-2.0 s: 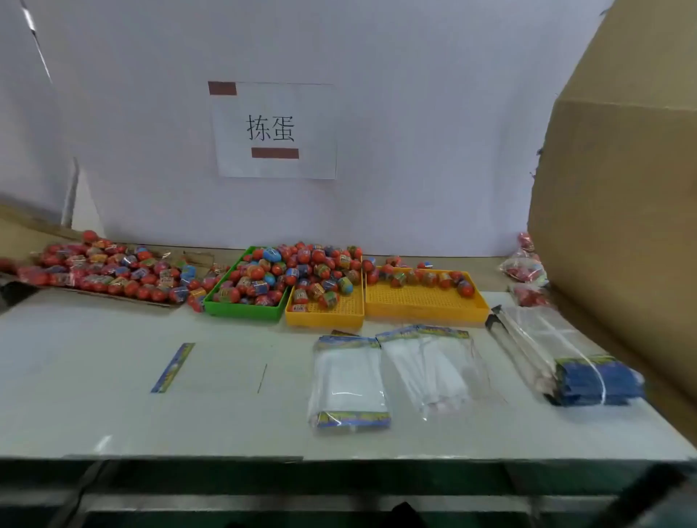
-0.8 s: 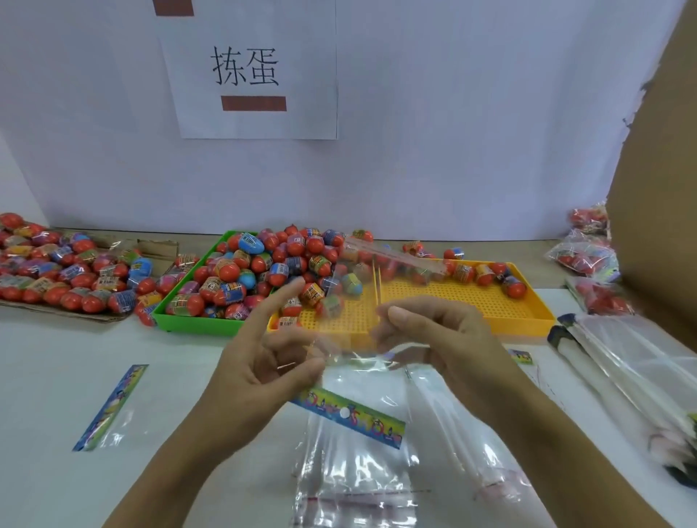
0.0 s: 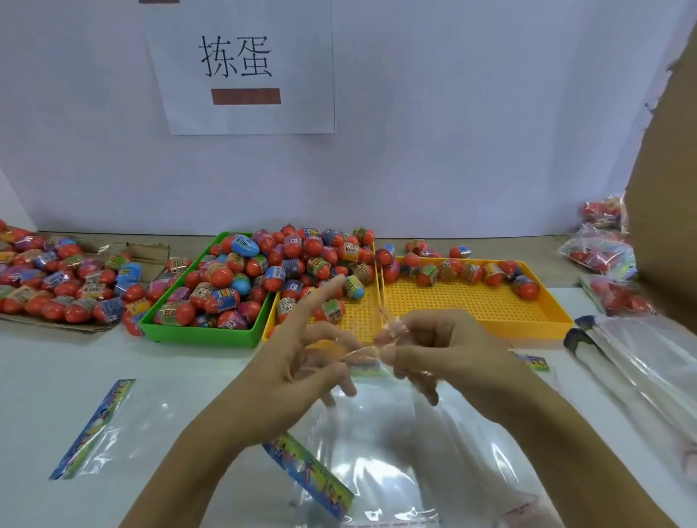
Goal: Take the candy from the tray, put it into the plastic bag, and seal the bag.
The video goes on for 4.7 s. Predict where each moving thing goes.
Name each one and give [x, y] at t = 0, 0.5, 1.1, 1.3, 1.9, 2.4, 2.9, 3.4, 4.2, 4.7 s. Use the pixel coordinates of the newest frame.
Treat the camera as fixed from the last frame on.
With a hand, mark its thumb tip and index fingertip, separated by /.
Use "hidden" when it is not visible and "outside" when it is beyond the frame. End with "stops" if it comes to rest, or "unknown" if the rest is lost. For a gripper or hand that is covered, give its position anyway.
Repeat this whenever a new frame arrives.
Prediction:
clear plastic bag with colorful header: [340, 419] [352, 422] [335, 387] [321, 373] [305, 378] [308, 381] [305, 390] [310, 380] [317, 369] [311, 361]
red candy egg with green label: [330, 311] [330, 311] [330, 311] [330, 311] [342, 288] [343, 325] [311, 360] [307, 384] hidden hidden
left hand: [352, 364]/[354, 282] [362, 367]/[360, 374] [382, 410]/[341, 357] [351, 386]/[309, 340] [362, 382]/[312, 347] [354, 386]/[328, 349] [352, 386]/[318, 346] [349, 371]/[307, 334] [315, 355]/[304, 318] [329, 367]/[301, 319]
right hand: [375, 357]/[375, 350] [384, 350]/[385, 351] [360, 304]/[358, 314] [356, 279]/[344, 271] [333, 304]/[331, 254] [339, 340]/[350, 311] [322, 383]/[319, 357] [326, 356]/[329, 340] [342, 285]/[350, 269] [347, 292]/[345, 257]

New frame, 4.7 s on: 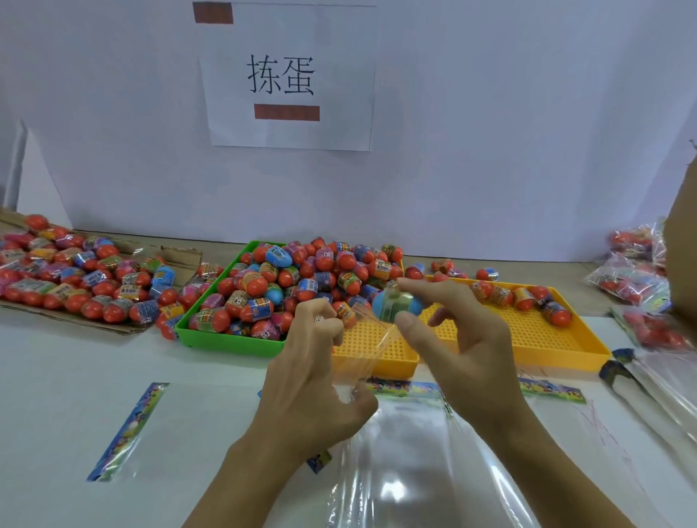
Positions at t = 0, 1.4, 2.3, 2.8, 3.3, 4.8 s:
clear plastic bag with colorful header: [340, 376] [359, 399] [391, 383] [392, 367] [392, 375] [380, 394]
red candy egg with green label: hidden hidden [393, 410] [401, 397] [403, 406] [378, 407]
blue candy egg: [396, 305] [356, 393] [363, 396] [363, 389] [365, 392] hidden
left hand: [367, 385]/[344, 334] [397, 395]/[351, 348] [397, 377]/[384, 355] [394, 370]/[383, 343] [391, 354]/[373, 330] [450, 410]/[402, 368]
right hand: [399, 312]/[398, 277] [374, 360]/[378, 354] [400, 332]/[410, 327] [409, 323]/[421, 319] [426, 320]/[430, 318] [424, 294]/[361, 331]

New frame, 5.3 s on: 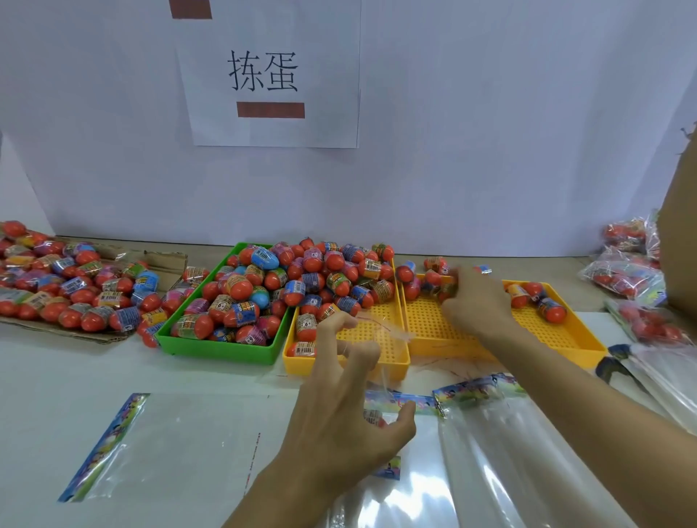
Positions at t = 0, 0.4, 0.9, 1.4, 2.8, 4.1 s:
clear plastic bag with colorful header: [372, 392] [370, 387] [381, 395] [371, 381] [378, 400] [395, 405]
red candy egg with green label: [374, 420] [371, 414] [377, 417] [370, 409] hidden [418, 443]
red candy egg with olive label: [446, 287] [429, 278] [384, 343] hidden hidden [406, 424]
red candy egg with blue label: [431, 281] [431, 281] [431, 281] [431, 281] [391, 361] [398, 391]
left hand: [421, 408]/[388, 362] [411, 403]/[383, 351] [409, 396]/[386, 353] [403, 383]/[364, 355] [419, 388]/[373, 353] [395, 380]/[391, 338]
right hand: [450, 302]/[447, 276] [407, 291]/[423, 271] [384, 356]/[382, 327] [448, 304]/[453, 271] [408, 344]/[379, 341] [432, 331]/[419, 348]

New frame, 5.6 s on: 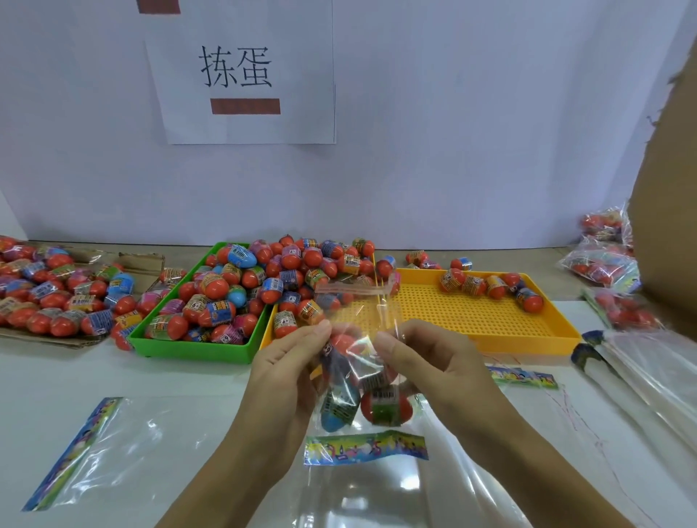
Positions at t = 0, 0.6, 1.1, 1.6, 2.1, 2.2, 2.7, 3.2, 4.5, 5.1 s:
clear plastic bag with colorful header: [363, 376] [365, 370] [367, 387] [369, 405] [371, 425] [371, 428] [359, 451] [355, 456] [331, 382] [343, 397]
red candy egg with green label: [387, 406] [392, 402] [392, 424] [392, 447] [392, 473] [393, 474] [373, 494] [364, 504] [347, 420] [359, 432]
blue candy egg: [339, 407] [348, 403] [348, 420] [347, 438] [346, 456] [349, 454] [330, 474] [332, 476] [307, 407] [319, 418]
red candy egg with olive label: [372, 368] [376, 373] [382, 394] [389, 416] [396, 439] [398, 440] [382, 457] [376, 463] [339, 383] [356, 396]
red candy egg with blue label: [341, 354] [342, 358] [351, 373] [360, 390] [369, 407] [368, 412] [359, 432] [362, 434] [308, 363] [328, 373]
right hand: [372, 336]/[372, 358] [382, 347]/[379, 331] unknown

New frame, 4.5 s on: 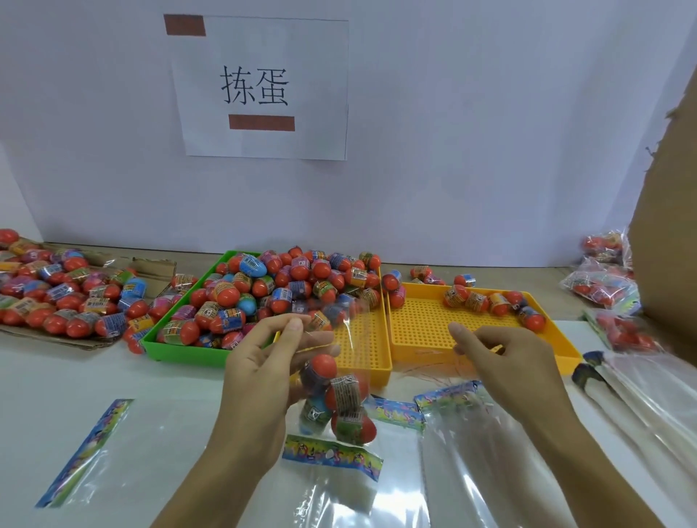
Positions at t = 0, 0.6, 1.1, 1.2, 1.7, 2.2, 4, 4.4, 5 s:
clear plastic bag with colorful header: [340, 392] [351, 406] [367, 405] [369, 404] [393, 412] [399, 427] [402, 415] [391, 334] hidden
red candy egg with green label: [354, 429] [366, 442] [390, 434] [390, 425] [415, 421] [424, 446] [428, 426] hidden hidden
blue candy egg: [316, 415] [327, 426] [351, 430] [354, 428] [376, 428] [369, 441] [372, 435] [383, 358] hidden
red candy egg with olive label: [347, 393] [363, 406] [386, 401] [385, 397] [399, 395] [407, 400] [408, 390] [406, 322] hidden
red candy egg with blue label: [318, 372] [337, 383] [357, 380] [359, 382] [370, 381] [371, 385] [362, 378] [366, 323] hidden
left hand: [294, 316]/[314, 319] [318, 332]/[332, 328] [332, 334]/[345, 323] [342, 339]/[344, 323] [354, 352]/[372, 337] [356, 352]/[375, 318] [350, 366]/[351, 336] unknown
right hand: [448, 321]/[454, 356] [463, 327]/[443, 317] [407, 357]/[393, 360] [408, 349]/[392, 354] [415, 345]/[407, 349] [427, 362]/[408, 347] [416, 360]/[411, 374] [400, 353]/[399, 314] [471, 255]/[478, 229]

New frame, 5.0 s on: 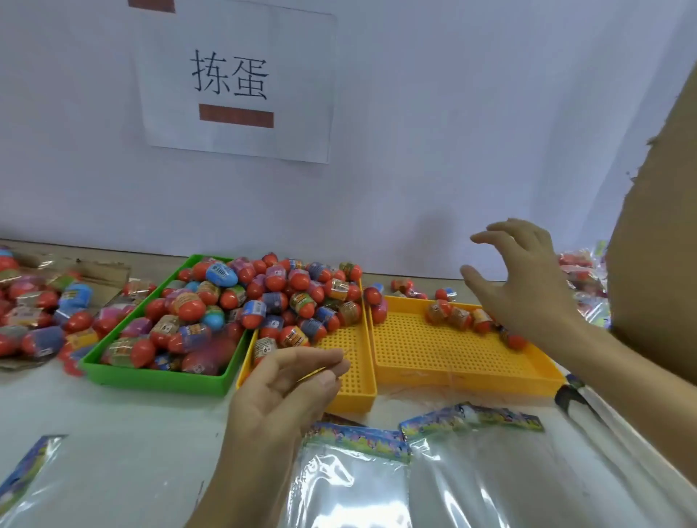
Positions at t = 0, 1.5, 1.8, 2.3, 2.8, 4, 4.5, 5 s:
clear plastic bag with colorful header: [351, 479] [390, 366] [388, 373] [397, 451] outside [324, 450] [358, 477] [362, 511]
left hand: [336, 370]/[336, 349] [354, 387]/[321, 348] [321, 374]/[338, 380] [322, 379]/[325, 413] [355, 437]/[326, 367] [349, 402]/[338, 392] [363, 478]/[393, 432] [394, 456]/[411, 398]
right hand: [462, 271]/[469, 244] [429, 344]/[389, 332] [422, 364]/[417, 344] [452, 334]/[462, 321] [370, 422]/[364, 388] [396, 388]/[416, 360] [390, 403]/[382, 429] [405, 436]/[388, 453]

